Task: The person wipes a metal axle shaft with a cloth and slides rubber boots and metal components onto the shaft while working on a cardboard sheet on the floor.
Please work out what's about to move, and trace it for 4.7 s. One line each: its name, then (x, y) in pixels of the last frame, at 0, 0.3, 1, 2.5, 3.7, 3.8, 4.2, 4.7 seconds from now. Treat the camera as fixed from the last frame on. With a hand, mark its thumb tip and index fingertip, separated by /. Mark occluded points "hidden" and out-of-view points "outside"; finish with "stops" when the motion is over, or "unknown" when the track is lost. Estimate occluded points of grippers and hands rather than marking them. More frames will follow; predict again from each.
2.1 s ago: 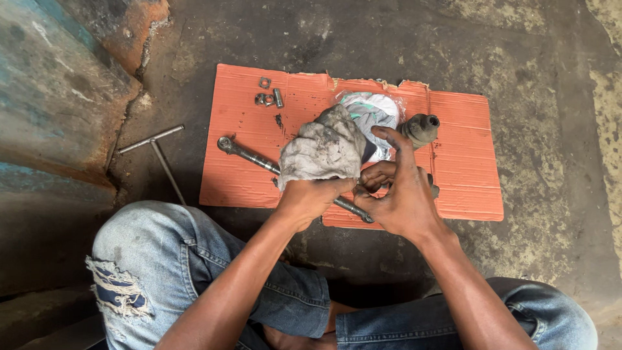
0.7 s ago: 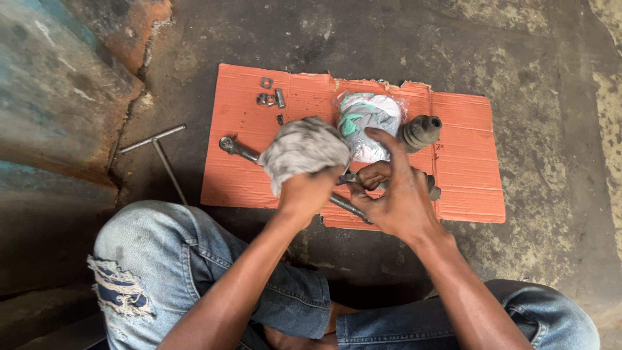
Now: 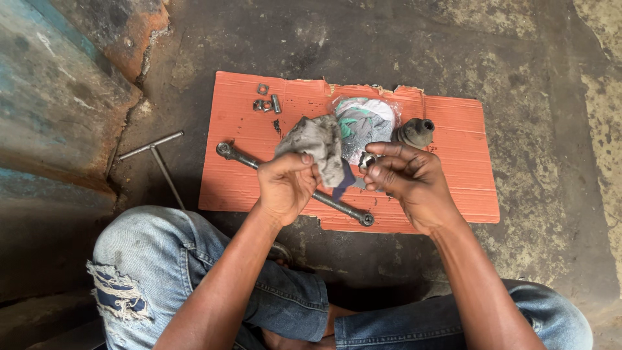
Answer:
dirty grey and navy cloth: (316, 149) (310, 150) (313, 152) (320, 150) (320, 149) (318, 147) (298, 149) (327, 165)
small shiny metal bushing: (368, 161) (359, 169) (350, 181) hidden (322, 165) (322, 164) (330, 176) hidden
left hand: (304, 158)/(320, 155) (303, 149)/(313, 150) (313, 169)/(319, 178) (309, 156)/(310, 172) (271, 140)/(274, 149) (270, 139)/(273, 148) (280, 146)/(286, 150) (349, 214)/(364, 183)
right hand: (371, 173)/(368, 151) (356, 184)/(359, 162) (349, 194)/(351, 171) (360, 177)/(357, 170) (399, 171)/(388, 152) (396, 175)/(382, 153) (373, 184)/(379, 157) (355, 191)/(353, 191)

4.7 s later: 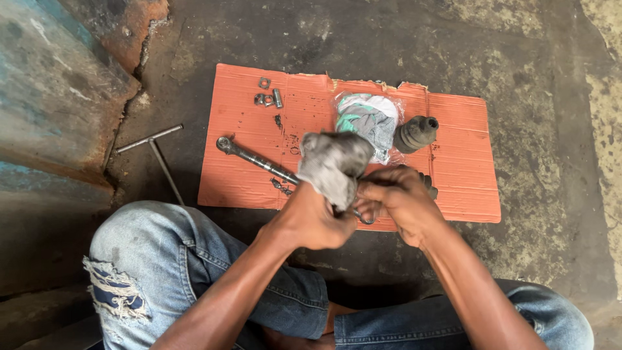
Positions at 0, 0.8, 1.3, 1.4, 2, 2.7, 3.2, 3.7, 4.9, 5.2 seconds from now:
dirty grey and navy cloth: (332, 163) (327, 160) (322, 157) (317, 148) (319, 153) (321, 151) (322, 150) (323, 153) (308, 156) (313, 151)
small shiny metal bushing: hidden hidden (351, 190) (350, 186) (350, 184) (348, 188) (347, 181) (344, 192) (332, 174) (329, 170)
left hand: (353, 213)/(369, 183) (335, 211)/(344, 167) (326, 197)/(334, 164) (321, 181)/(319, 171) (321, 175)/(313, 174) (326, 186)/(327, 168) (322, 148)/(318, 164) (324, 153)/(313, 173) (301, 151)/(298, 170) (284, 140)/(285, 156)
right hand: (359, 190)/(356, 190) (349, 213)/(351, 199) (352, 205)/(351, 197) (348, 210)/(354, 172) (341, 197)/(353, 172) (347, 173)/(356, 200) (339, 198)/(351, 174) (341, 210)/(356, 191) (361, 171)/(363, 163) (372, 177)/(376, 158)

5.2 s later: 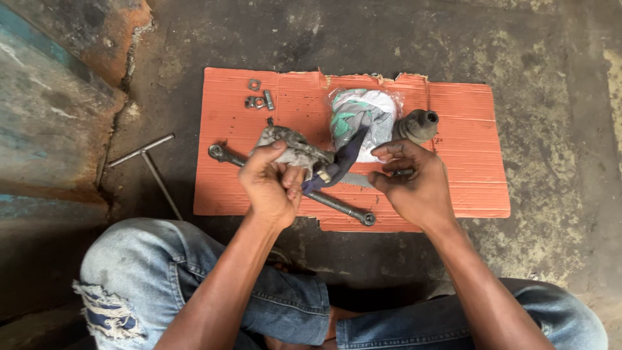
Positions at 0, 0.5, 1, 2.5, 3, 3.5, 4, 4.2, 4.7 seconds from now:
dirty grey and navy cloth: (306, 156) (304, 152) (270, 125) (193, 122) (344, 164) (308, 136) (298, 173) (307, 174) (301, 97)
metal axle shaft: (293, 185) (293, 185) (293, 185) (293, 185) (293, 185) (293, 185) (293, 185) (281, 169) (331, 88)
small shiny metal bushing: (324, 175) (346, 190) (401, 163) hidden hidden hidden hidden hidden hidden
left hand: (276, 146)/(278, 162) (320, 143)/(314, 158) (290, 152)/(287, 143) (150, 104)/(165, 91) (289, 143)/(315, 150) (178, 81)/(186, 89) (165, 77)/(165, 87) (155, 78)/(155, 83) (276, 87)/(275, 80)
right hand: (370, 179)/(373, 159) (334, 203)/(339, 179) (393, 175)/(402, 147) (262, 110)/(265, 99) (377, 144)/(361, 142) (307, 168)/(307, 148) (253, 166)/(253, 147) (249, 155)/(259, 145) (303, 36)/(338, 40)

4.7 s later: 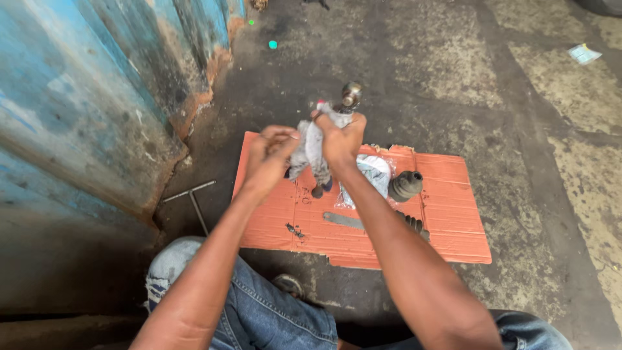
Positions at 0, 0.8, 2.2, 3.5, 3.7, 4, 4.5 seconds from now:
dirty grey and navy cloth: (313, 146) (310, 174) (313, 173) (306, 182) (304, 183) (301, 187) (322, 200)
metal axle shaft: (334, 139) (325, 143) (331, 143) (322, 148) (319, 149) (309, 140) (280, 140)
left hand: (296, 137)/(295, 134) (332, 142)/(335, 138) (320, 144)/(320, 136) (317, 158)/(321, 148) (313, 160)/(319, 149) (313, 162)/(314, 146) (271, 128)/(283, 126)
right hand: (316, 106)/(339, 109) (313, 142)/(312, 142) (313, 142)/(319, 141) (299, 154)/(306, 151) (297, 155)/(305, 156) (297, 159)/(305, 161) (295, 177)/(314, 149)

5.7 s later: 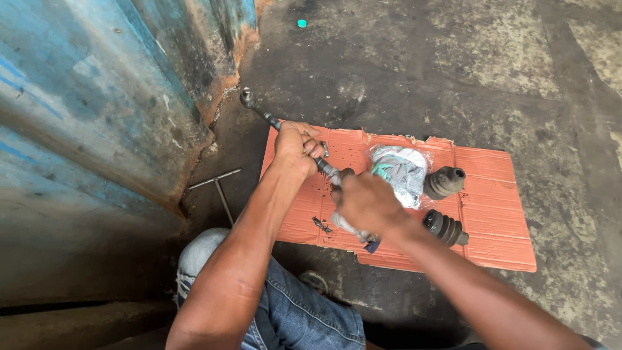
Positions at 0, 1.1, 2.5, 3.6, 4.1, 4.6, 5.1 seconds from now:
dirty grey and navy cloth: (350, 222) (366, 245) (402, 179) (363, 223) (406, 182) (456, 161) (377, 191)
metal axle shaft: (302, 146) (304, 154) (296, 142) (320, 154) (290, 146) (322, 167) (330, 172)
left hand: (308, 129)/(295, 133) (306, 132)/(291, 134) (295, 121)/(278, 132) (347, 140)/(336, 142) (316, 137)/(312, 137) (329, 173)/(324, 168) (346, 184)/(334, 179)
right hand: (337, 193)/(348, 190) (346, 209)/(345, 209) (412, 216)/(404, 157) (370, 214)/(363, 199) (416, 190)/(425, 166) (467, 178)/(467, 158) (379, 200)/(388, 185)

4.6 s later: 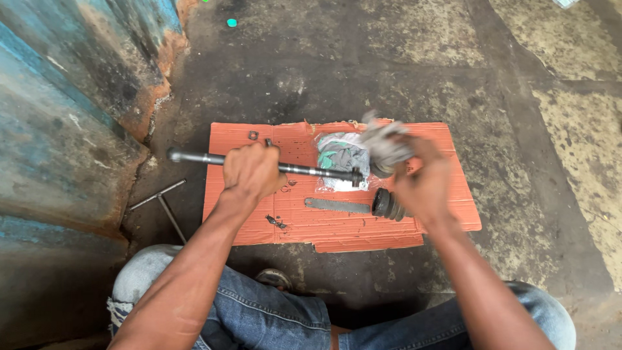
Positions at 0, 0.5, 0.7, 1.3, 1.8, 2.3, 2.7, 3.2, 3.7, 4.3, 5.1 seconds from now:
dirty grey and navy cloth: (386, 144) (319, 183) (319, 182) (332, 201) (305, 203) (303, 193) (308, 205) (297, 207) (306, 208) (298, 222) (330, 202)
metal axle shaft: (265, 166) (273, 170) (273, 171) (266, 157) (254, 147) (252, 136) (258, 145) (247, 142) (250, 151) (246, 161) (248, 156)
left hand: (272, 171)/(267, 167) (291, 180)/(278, 177) (276, 179)/(273, 179) (275, 166)/(276, 147) (283, 132)/(271, 134) (281, 132)/(260, 136) (275, 134)/(265, 134) (271, 136)/(262, 137) (265, 134)/(250, 138) (253, 139)/(249, 133) (248, 133)/(233, 144)
right hand: (398, 158)/(394, 139) (323, 191)/(329, 175) (344, 183)/(342, 182) (342, 212)/(338, 203) (295, 225)/(316, 176) (303, 206)/(311, 203) (306, 221)/(310, 214) (299, 220)/(303, 196) (300, 213)/(305, 219) (292, 222)/(293, 214) (328, 191)/(323, 193)

